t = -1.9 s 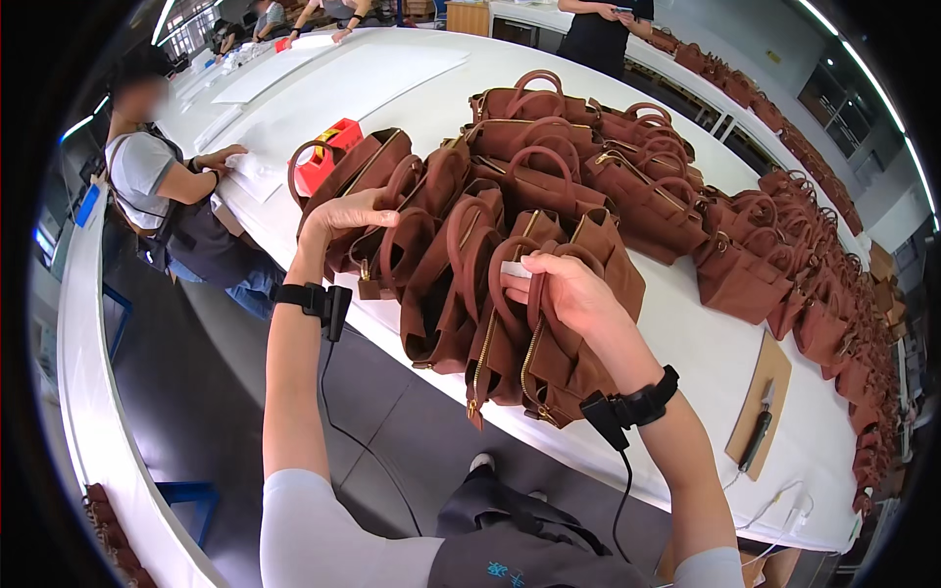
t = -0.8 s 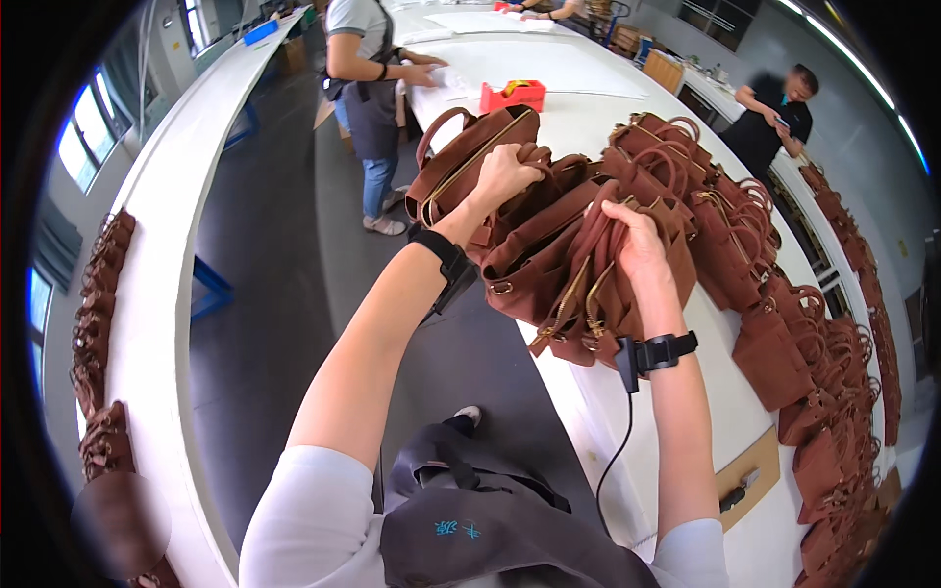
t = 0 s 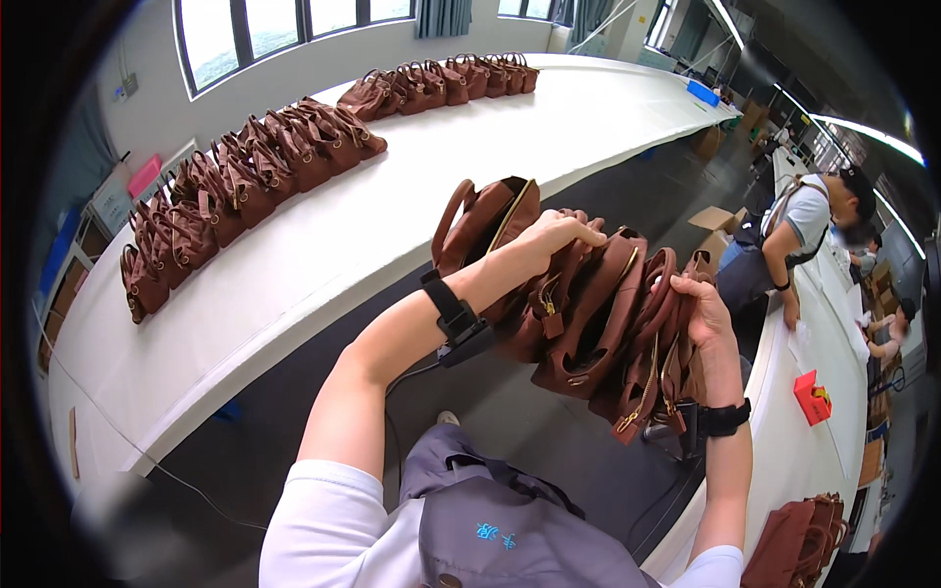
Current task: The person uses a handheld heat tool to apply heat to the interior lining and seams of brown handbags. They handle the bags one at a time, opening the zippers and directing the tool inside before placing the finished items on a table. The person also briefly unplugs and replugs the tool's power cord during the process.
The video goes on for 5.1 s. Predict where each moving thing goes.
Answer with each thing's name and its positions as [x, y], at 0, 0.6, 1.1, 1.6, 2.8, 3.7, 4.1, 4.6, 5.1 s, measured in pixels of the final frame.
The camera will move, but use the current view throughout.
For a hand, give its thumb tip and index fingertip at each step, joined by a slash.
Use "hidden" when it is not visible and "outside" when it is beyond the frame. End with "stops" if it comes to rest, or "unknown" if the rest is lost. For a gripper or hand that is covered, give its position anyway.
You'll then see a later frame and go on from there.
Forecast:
bunch of brown handbags: [518, 265] [426, 161] [440, 124] [410, 106] [405, 117] stops
bunch of brown handbags: [632, 335] [530, 173] [518, 119] [539, 131] [537, 116] [537, 116] [537, 118] [536, 109] [478, 85]
left hand: [599, 238]/[593, 239] [470, 110]/[470, 114] [444, 85]/[444, 89] [410, 73]/[407, 74] [392, 90]/[388, 93] [431, 112]/[413, 118] [429, 89]/[417, 98] [475, 100]/[467, 97] [470, 93]/[443, 102]
right hand: [677, 279]/[667, 274] [543, 120]/[546, 124] [528, 84]/[527, 89] [554, 100]/[553, 103] [555, 88]/[555, 92] [556, 88]/[560, 97] [557, 89]/[560, 98] [552, 85]/[557, 90] [489, 56]/[487, 59]

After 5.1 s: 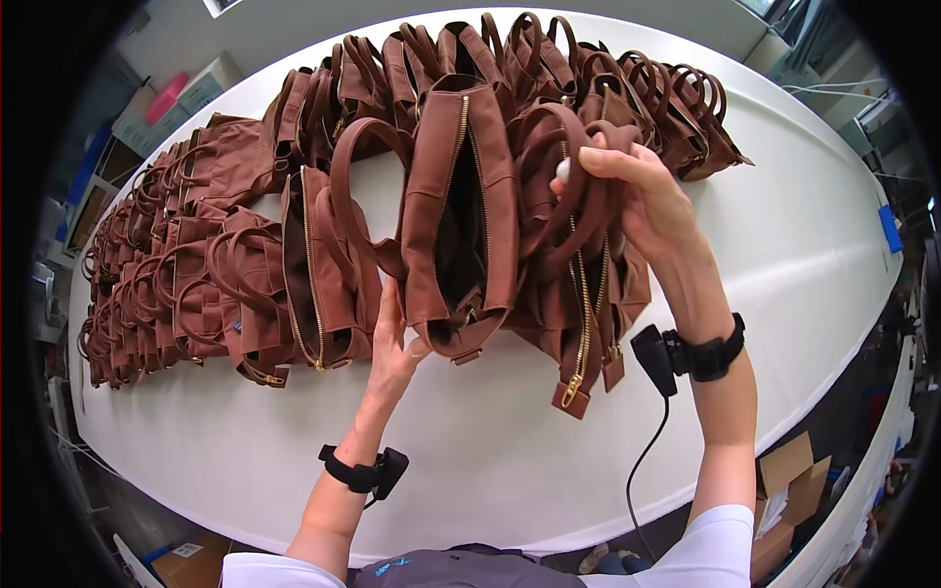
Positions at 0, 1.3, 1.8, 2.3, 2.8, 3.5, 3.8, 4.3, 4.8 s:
bunch of brown handbags: [522, 235] [493, 218] [493, 218] [493, 218] [493, 218] hidden hidden hidden hidden
brown handbag: [615, 103] [605, 108] [600, 86] [600, 86] hidden hidden hidden hidden hidden
brown handbag: [666, 125] [669, 122] [657, 102] [657, 102] hidden hidden hidden hidden hidden
left hand: [425, 347]/[390, 269] [497, 382]/[485, 344] [496, 384]/[486, 351] [500, 370]/[486, 338] [470, 486]/[477, 416] [431, 561]/[452, 542] outside unknown
right hand: [589, 154]/[583, 156] [621, 138]/[668, 151] [669, 146]/[699, 142] [645, 292]/[651, 276] [491, 568]/[531, 544] outside outside outside unknown

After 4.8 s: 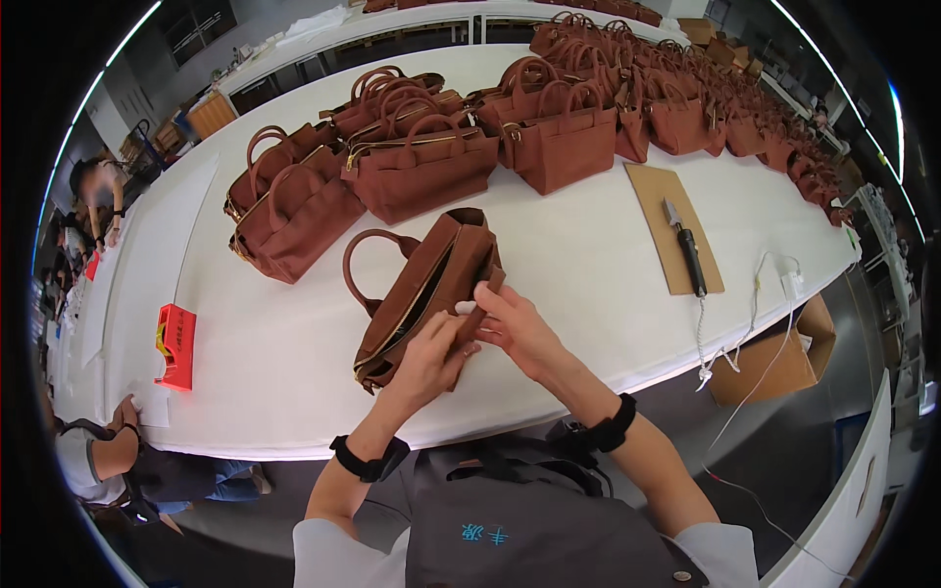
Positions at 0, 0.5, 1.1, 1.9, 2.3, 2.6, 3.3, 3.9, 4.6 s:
brown handbag: [429, 301] [471, 298] [504, 269] [520, 281] [527, 291] [526, 292] [531, 281] [521, 289] [530, 288]
left hand: [472, 343]/[465, 326] [343, 244]/[331, 228] [436, 265]/[429, 261] [527, 291]/[536, 264] [516, 292]/[528, 265] [519, 309]/[529, 277] [488, 266]/[494, 245] [499, 281]/[504, 263] [506, 288]/[513, 265]
right hand: [482, 293]/[475, 291] [561, 303]/[548, 302] [627, 291]/[613, 299] [541, 342]/[517, 330] [551, 335]/[534, 312] [520, 315]/[506, 308] [564, 371]/[549, 358] [528, 333]/[519, 316] [521, 391]/[506, 369]

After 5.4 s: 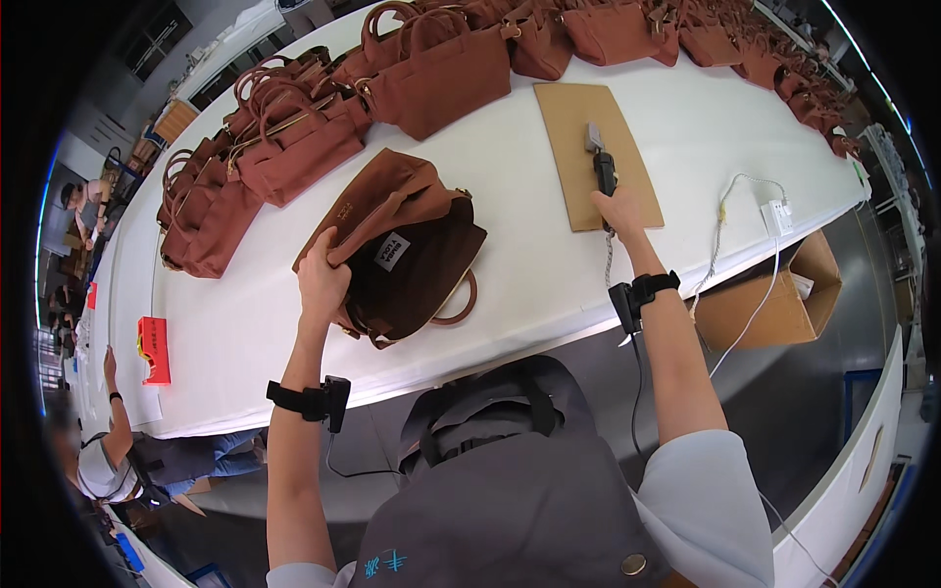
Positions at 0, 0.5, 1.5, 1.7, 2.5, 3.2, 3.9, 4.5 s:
brown handbag: [394, 247] [388, 243] [388, 246] [387, 247] [387, 246] [389, 247] [387, 245] [308, 297]
black-handled heat tool: [604, 169] [509, 265] [459, 259] [432, 294] [456, 270] [450, 273] [480, 246] [626, 170]
right hand: [601, 197]/[612, 196] [552, 308]/[547, 263] [490, 300]/[489, 257] [481, 329]/[473, 285] [491, 314]/[488, 271] [487, 316]/[483, 273] [513, 283]/[513, 248] [646, 203]/[633, 198]

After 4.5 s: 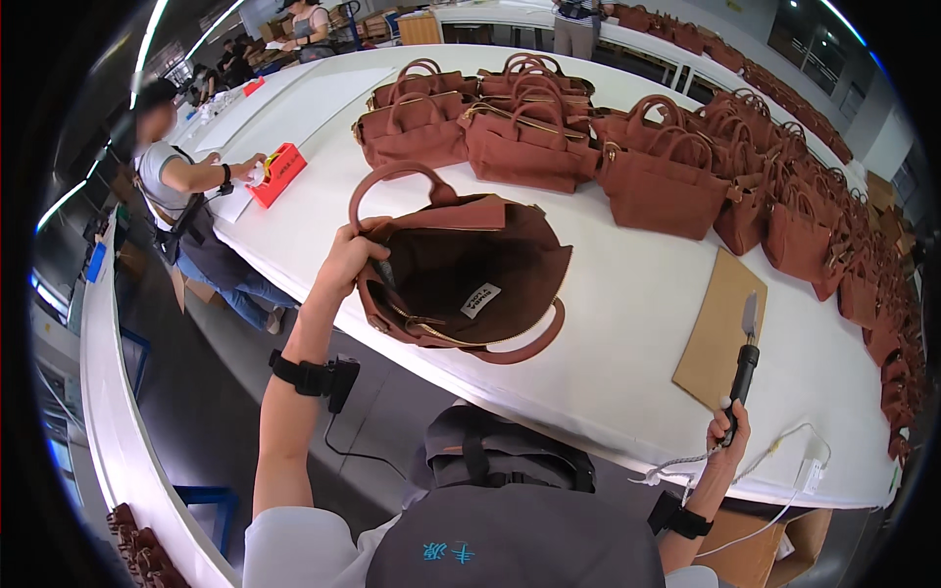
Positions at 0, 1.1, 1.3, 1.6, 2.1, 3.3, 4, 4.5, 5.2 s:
brown handbag: [459, 272] [294, 189] [299, 179] stops
brown handbag: [415, 135] [415, 135] [415, 135] [415, 135] [399, 135] [468, 232] [472, 238] stops
black-handled heat tool: [744, 367] [719, 371] [719, 366] [707, 338] [694, 360] [688, 365] [665, 384] [558, 330] [505, 292]
left hand: [379, 251]/[388, 223] [255, 204]/[255, 205] [247, 181]/[243, 174] [359, 109]/[360, 94] [383, 112]/[383, 104] [458, 238]/[446, 231] [441, 214]/[442, 210] [454, 222]/[449, 216] [453, 226]/[447, 219]
right hand: [738, 401]/[732, 391] [713, 395]/[709, 391] [713, 394]/[709, 390] [700, 368]/[697, 368] [678, 394]/[674, 394] [675, 408]/[681, 394] [649, 429]/[665, 408] [564, 386]/[587, 350] [521, 337]/[535, 302]

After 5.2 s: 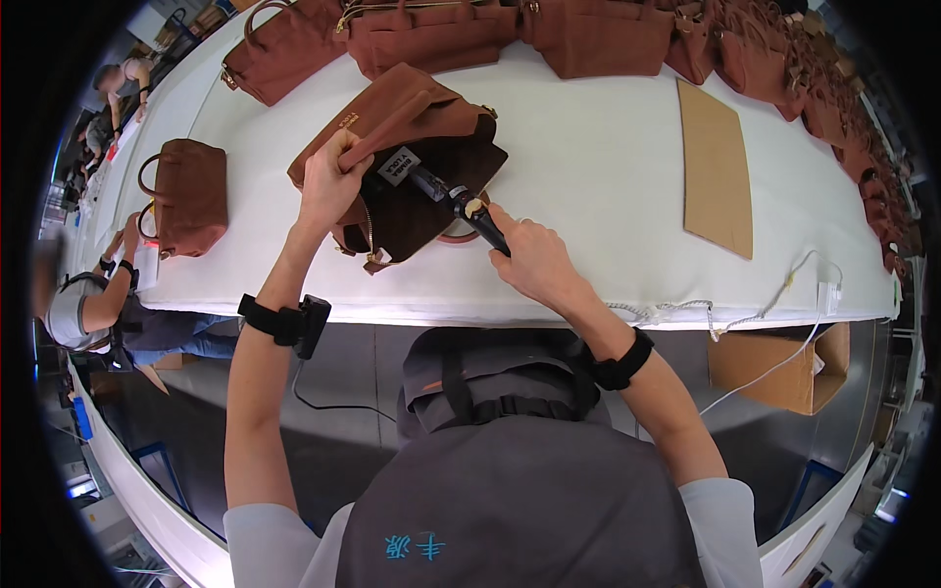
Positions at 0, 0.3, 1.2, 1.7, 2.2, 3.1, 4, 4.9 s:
brown handbag: [400, 165] [400, 164] [400, 166] [398, 168] [397, 169] [400, 119] [231, 183] [214, 173]
black-handled heat tool: [463, 203] [477, 186] [459, 213] [422, 241] [438, 232] [756, 215] [698, 167] [692, 230]
left hand: [368, 155]/[358, 151] [369, 156]/[360, 150] [376, 169]/[366, 164] [376, 173]/[366, 168] [378, 167]/[367, 165] [224, 98]/[203, 113] [174, 217]/[167, 230] [403, 31]/[389, 5]
right hand: [503, 248]/[503, 201] [506, 241]/[509, 197] [490, 265]/[490, 223] [466, 282]/[460, 234] [480, 278]/[476, 230] [770, 283]/[757, 265] [721, 225]/[713, 224] [693, 290]/[693, 269]

